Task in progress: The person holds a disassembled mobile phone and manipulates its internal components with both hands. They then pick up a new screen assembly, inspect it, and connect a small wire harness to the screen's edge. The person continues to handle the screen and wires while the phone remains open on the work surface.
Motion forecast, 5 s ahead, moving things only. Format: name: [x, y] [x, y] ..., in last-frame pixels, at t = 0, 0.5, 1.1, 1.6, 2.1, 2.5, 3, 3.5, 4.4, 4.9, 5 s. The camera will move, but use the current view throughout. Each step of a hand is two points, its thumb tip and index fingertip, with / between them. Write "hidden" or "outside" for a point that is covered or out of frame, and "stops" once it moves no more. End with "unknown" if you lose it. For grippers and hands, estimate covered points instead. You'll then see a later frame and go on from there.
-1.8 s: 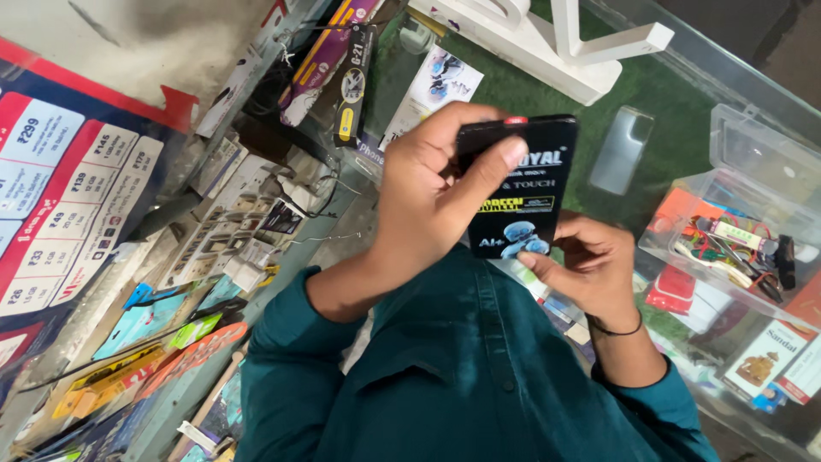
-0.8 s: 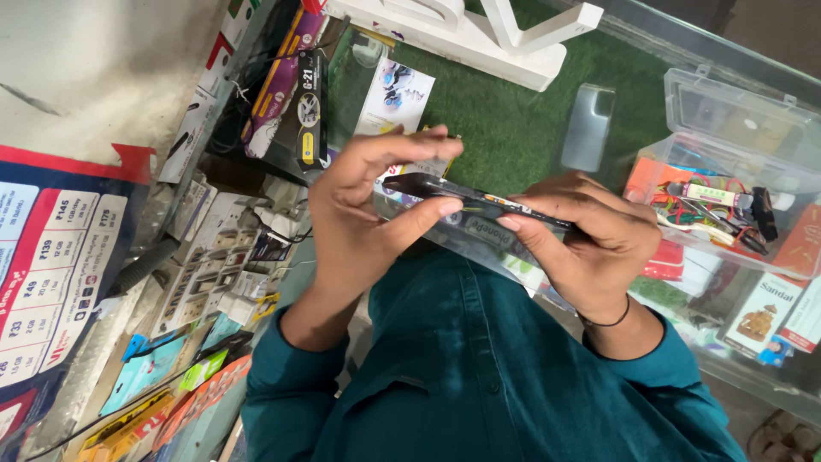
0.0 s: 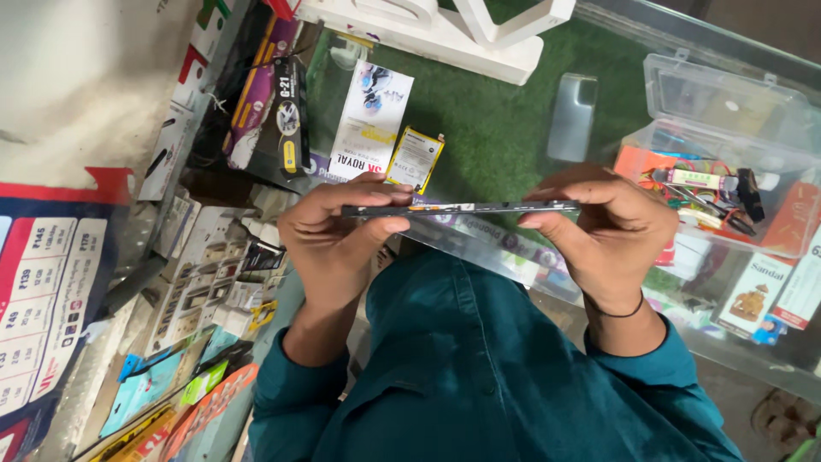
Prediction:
black disassembled phone with printed screen film: [462, 208] [449, 199] [484, 218] [487, 221] [506, 231] [519, 230] [520, 232] [520, 229] [530, 236] [538, 233] [539, 234]
left hand: [406, 218]/[384, 200] [487, 227]/[501, 181] [481, 233]/[504, 217] [483, 236]/[500, 222] [492, 248]/[496, 199] [510, 255]/[511, 232] [507, 264]/[505, 242] [511, 266]/[509, 244] [528, 267]/[533, 240] [529, 263]/[542, 236] [526, 261]/[541, 237]
right hand: [526, 212]/[558, 193] [524, 213]/[538, 202] [526, 244]/[546, 216] [527, 244]/[542, 222] [540, 244]/[552, 220] [536, 246]/[554, 221] [543, 249]/[556, 227] [544, 246]/[559, 232] [556, 249]/[569, 235] [565, 244]/[580, 227] [565, 245]/[579, 228]

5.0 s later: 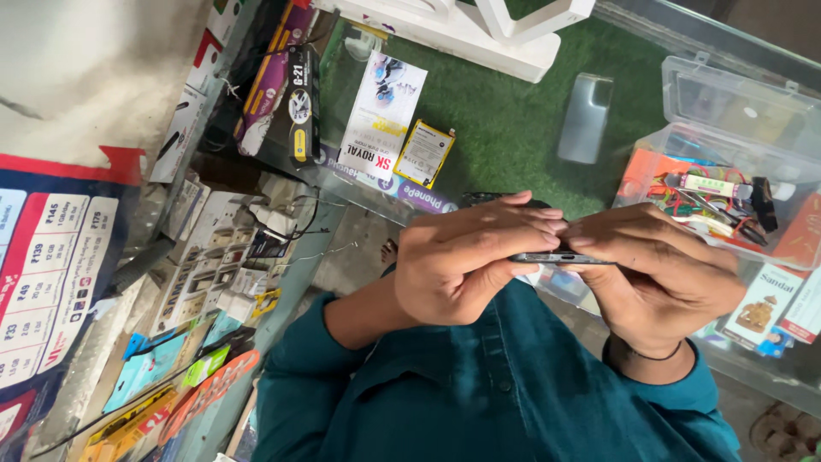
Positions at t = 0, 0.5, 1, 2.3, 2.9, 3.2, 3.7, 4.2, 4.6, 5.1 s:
black disassembled phone with printed screen film: [546, 234] [552, 245] [543, 246] [559, 269] [574, 269] [583, 268] [580, 270] stops
left hand: [531, 260]/[549, 236] [524, 260]/[547, 237] [533, 254]/[542, 229] [555, 272]/[561, 258] [566, 276]/[577, 260] [572, 273]/[582, 259] [564, 277]/[581, 261] [614, 338]/[630, 329] [610, 334]/[626, 334] [609, 325]/[628, 333]
right hand: [572, 245]/[587, 229] [573, 247]/[585, 228] [560, 248]/[573, 229] [716, 295]/[750, 281] [801, 247]/[817, 249] [780, 227]/[801, 232] [737, 203]/[745, 204] [718, 209]/[731, 203] [725, 221]/[738, 218] [737, 220]/[748, 215]

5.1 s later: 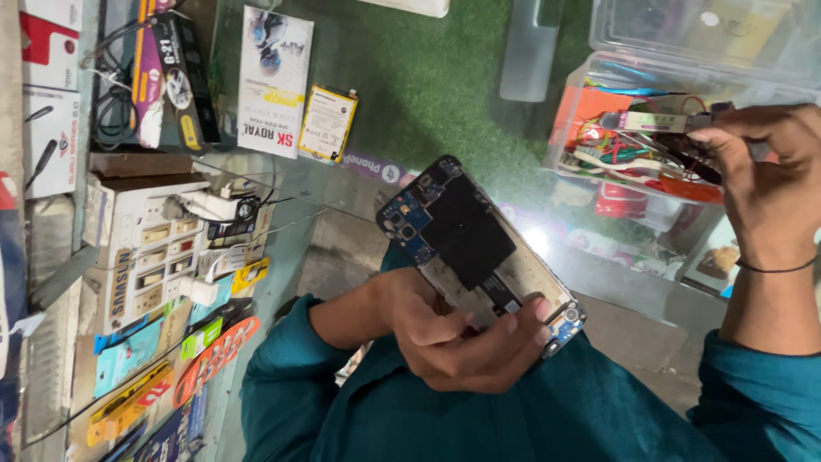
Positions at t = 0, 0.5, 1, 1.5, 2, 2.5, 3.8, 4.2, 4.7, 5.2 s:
black disassembled phone with printed screen film: [480, 257] [469, 260] [463, 251] [438, 245] [403, 215] [380, 197] [338, 181] [339, 182] [354, 176] [360, 167]
clear plastic hinged box of tools and wires: [680, 110] [680, 110] [680, 110] [680, 110] [679, 115] [657, 121] [461, 111] stops
red rubber band: hidden hidden hidden hidden hidden hidden hidden hidden [532, 147] [488, 202]
left hand: [510, 308]/[527, 317] [482, 315]/[509, 316] [480, 303]/[502, 296] [463, 280]/[476, 278] [420, 238]/[430, 235] [391, 213]/[405, 215] [350, 192]/[351, 189] [348, 194]/[351, 188] [369, 182]/[362, 169] [378, 179]/[369, 161]
right hand: [712, 153]/[724, 147] [742, 140]/[745, 133] [606, 138]/[607, 129] [609, 126]/[605, 114] [612, 119]/[615, 108] [584, 117]/[595, 112] [525, 128]/[530, 122] [524, 139]/[527, 124] [548, 132]/[546, 135] outside/[591, 433]

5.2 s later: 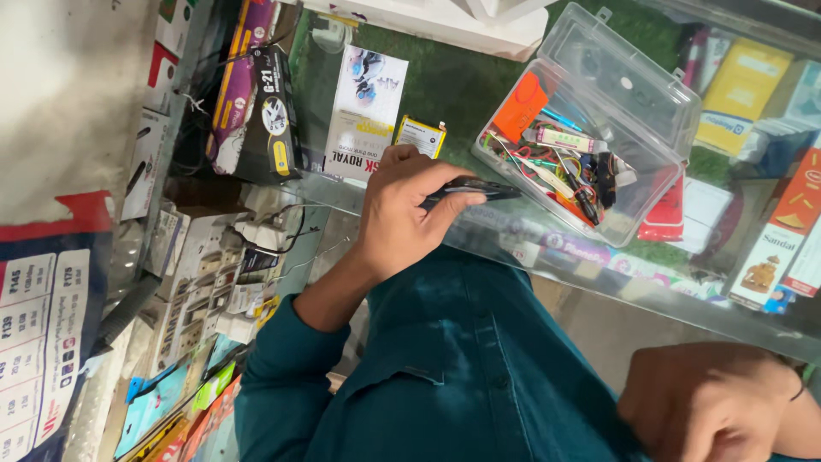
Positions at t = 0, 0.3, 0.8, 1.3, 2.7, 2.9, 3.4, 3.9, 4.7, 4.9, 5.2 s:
black disassembled phone with printed screen film: [462, 189] [470, 197] [480, 220] [458, 223] [491, 216] [485, 222] [475, 233] [496, 226] [472, 210] [474, 206] [512, 212]
red rubber band: [584, 220] [571, 257] [487, 196] [531, 220] hidden [503, 221] [520, 213] [558, 243] [536, 233] [534, 227] [528, 211]
left hand: [479, 199]/[473, 183] [485, 205]/[479, 191] [486, 228]/[487, 208] [460, 204]/[462, 188] [493, 218]/[491, 196] [484, 219]/[481, 184] [471, 213]/[459, 201] [500, 231]/[482, 219] [509, 241]/[510, 221] [512, 232]/[511, 214] [501, 213]/[510, 194]
right hand: outside/[707, 438] [572, 284]/[571, 236] [512, 242]/[502, 176] [619, 269]/[629, 273] [513, 227]/[543, 212] [531, 231]/[552, 228] [589, 214]/[606, 219] [583, 237]/[614, 201] [519, 259]/[532, 196] [516, 249]/[531, 199] [531, 247]/[587, 185]

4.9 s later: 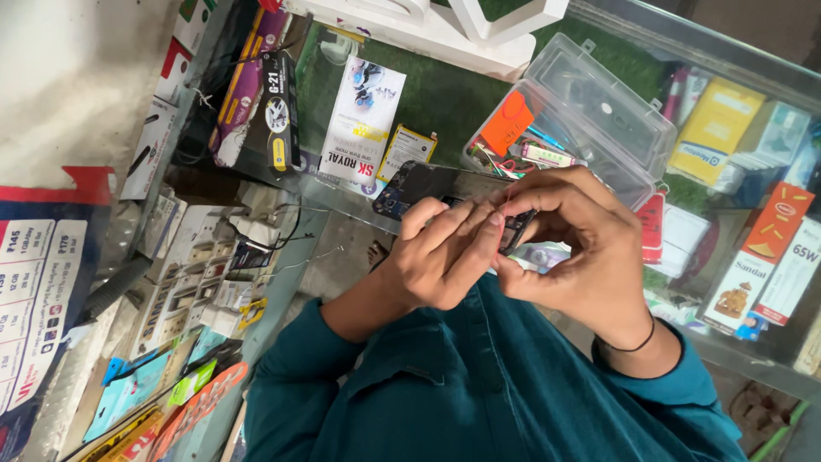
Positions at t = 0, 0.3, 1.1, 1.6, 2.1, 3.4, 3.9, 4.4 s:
black disassembled phone with printed screen film: [457, 209] [490, 215] [476, 242] [482, 244] [483, 243] [507, 257] [521, 240] [522, 248]
red rubber band: [512, 232] [506, 215] [492, 202] [501, 203] [504, 199] [530, 226] [533, 243] [531, 253]
left hand: [491, 237]/[491, 218] [482, 218]/[490, 199] [485, 205]/[489, 167] [492, 206]/[497, 171] [493, 202]/[498, 171] [467, 224]/[483, 200] [512, 248]/[515, 212] [509, 256]/[516, 228]
right hand: [494, 253]/[509, 205] [506, 248]/[559, 192] [545, 195]/[545, 188] [560, 193]/[554, 189] [562, 190]/[557, 186] [540, 243]/[548, 219] [539, 238]/[560, 220] [535, 243]/[556, 227]

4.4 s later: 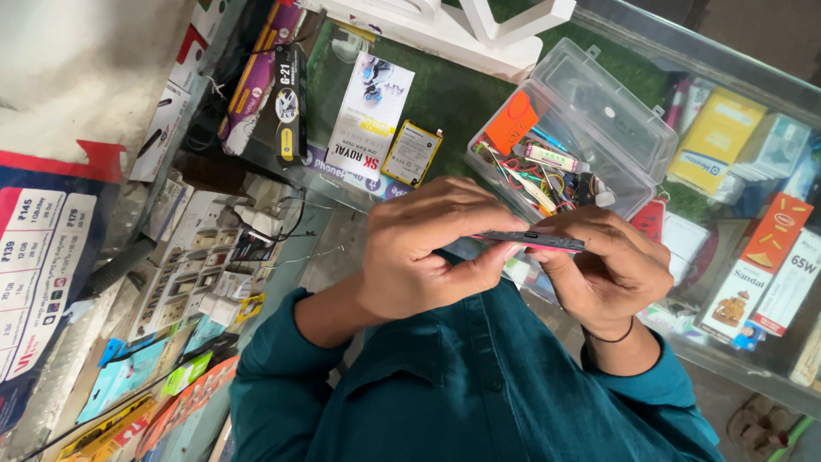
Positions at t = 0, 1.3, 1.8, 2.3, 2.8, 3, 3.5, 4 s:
black disassembled phone with printed screen film: [522, 241] [523, 249] [502, 262] [507, 270] [512, 279] [513, 279] [516, 264] [528, 265]
red rubber band: [531, 246] [538, 246] [524, 233] [527, 237] [535, 246] [536, 243] [542, 235] [543, 228]
left hand: [509, 247]/[517, 218] [505, 241]/[519, 218] [498, 229]/[505, 202] [502, 232]/[512, 209] [504, 239]/[515, 217] [506, 235]/[516, 213] [515, 232]/[524, 203] [474, 236]/[508, 201]
right hand: [536, 239]/[557, 224] [539, 252]/[572, 220] [565, 237]/[591, 199] [590, 216]/[584, 211] [583, 244]/[580, 225] [584, 238]/[584, 222] [551, 235]/[571, 204] [573, 225]/[588, 203]

